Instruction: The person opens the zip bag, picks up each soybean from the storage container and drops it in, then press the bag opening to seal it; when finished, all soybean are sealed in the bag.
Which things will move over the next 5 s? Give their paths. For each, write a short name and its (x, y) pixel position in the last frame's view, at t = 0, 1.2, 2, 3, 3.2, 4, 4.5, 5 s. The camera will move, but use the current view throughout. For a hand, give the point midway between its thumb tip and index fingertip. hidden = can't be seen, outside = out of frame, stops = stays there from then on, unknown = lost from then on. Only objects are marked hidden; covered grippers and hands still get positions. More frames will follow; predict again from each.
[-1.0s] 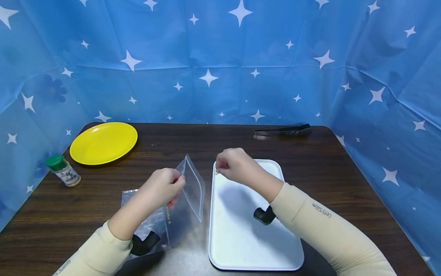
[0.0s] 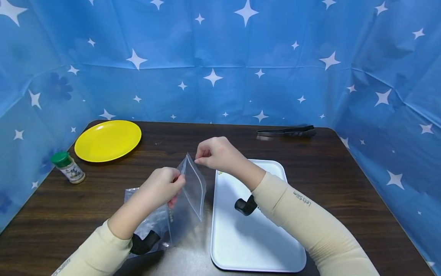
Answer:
soybean: (219, 173) (219, 173) (186, 175) hidden hidden hidden hidden hidden
soybean: (221, 172) (221, 172) (221, 172) (221, 172) (222, 170) (192, 157) (185, 167) hidden
right hand: (195, 161) (216, 169) (184, 173) (218, 164) (218, 167) (191, 156) (185, 164) (217, 158)

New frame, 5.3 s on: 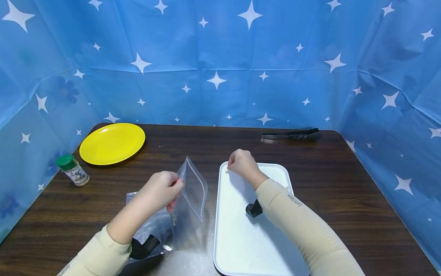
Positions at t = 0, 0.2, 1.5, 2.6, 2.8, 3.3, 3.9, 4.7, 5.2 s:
soybean: (227, 172) (227, 172) (189, 175) hidden hidden hidden hidden hidden hidden
soybean: hidden hidden hidden (237, 169) (237, 169) (227, 162) (193, 175) hidden hidden
right hand: (225, 165) (225, 167) (188, 171) (232, 165) (232, 166) (223, 161) (191, 172) (235, 164) (240, 172)

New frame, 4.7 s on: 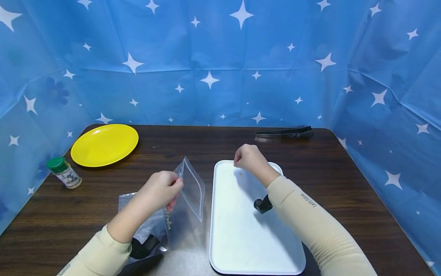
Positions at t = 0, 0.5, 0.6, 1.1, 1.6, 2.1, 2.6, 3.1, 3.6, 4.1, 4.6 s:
soybean: (240, 174) (240, 174) (240, 175) (229, 163) (188, 176) hidden hidden hidden hidden hidden hidden
soybean: (237, 165) (237, 165) (237, 165) (237, 165) (237, 165) (237, 165) (237, 165) (237, 164) (234, 162) (188, 174) (189, 178)
right hand: (230, 164) (234, 171) (234, 172) (224, 162) (187, 173) (205, 159) (232, 160) (233, 162) (229, 160) (188, 172) (189, 174)

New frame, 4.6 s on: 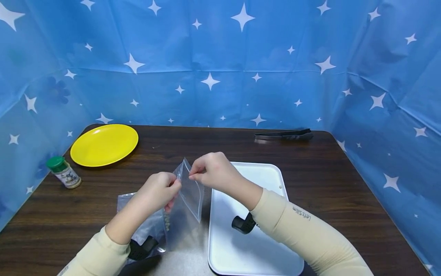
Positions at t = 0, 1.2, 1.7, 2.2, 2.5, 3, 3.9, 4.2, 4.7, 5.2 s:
soybean: hidden (274, 197) (275, 198) (262, 181) (219, 168) (191, 189) hidden hidden hidden hidden
soybean: hidden hidden hidden (282, 196) (282, 196) (282, 196) (282, 196) (282, 196) (282, 194) (274, 183)
left hand: (177, 186) (188, 186) (188, 186) (185, 186) (184, 186) (179, 186) (184, 185) stops
right hand: (189, 175) (267, 189) (267, 192) (256, 178) (219, 168) (190, 186) (259, 172) (274, 182) (274, 190) (265, 180)

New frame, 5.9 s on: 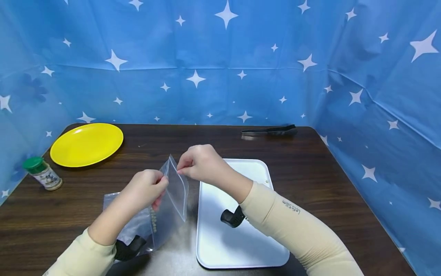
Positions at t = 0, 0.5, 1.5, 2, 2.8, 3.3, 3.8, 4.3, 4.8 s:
soybean: (270, 190) (270, 190) (270, 190) (266, 188) (248, 166) (173, 175) hidden hidden hidden
left hand: (165, 183) (165, 183) (174, 184) (174, 183) (170, 183) (166, 181) (167, 181) (172, 182) (172, 183)
right hand: (178, 170) (188, 165) (260, 184) (262, 185) (241, 166) (174, 172) (199, 163) (256, 174) (260, 175)

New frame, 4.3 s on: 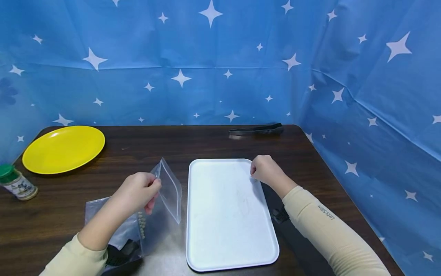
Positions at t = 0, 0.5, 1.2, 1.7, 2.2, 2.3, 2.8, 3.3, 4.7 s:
clear plastic zip bag: (147, 216) (148, 216) (146, 216) (145, 217) (144, 218) (144, 218) (143, 218) (136, 223) (175, 173)
soybean: (253, 179) (254, 178) (246, 176) (174, 170) (154, 176) hidden hidden hidden hidden
left hand: (159, 186) (158, 186) (156, 186) (153, 186) (151, 186) (151, 186) (149, 187) (140, 164) (129, 133)
right hand: (245, 174) (249, 174) (241, 176) (176, 168) (157, 172) (162, 167) (172, 218) (170, 217) (217, 131)

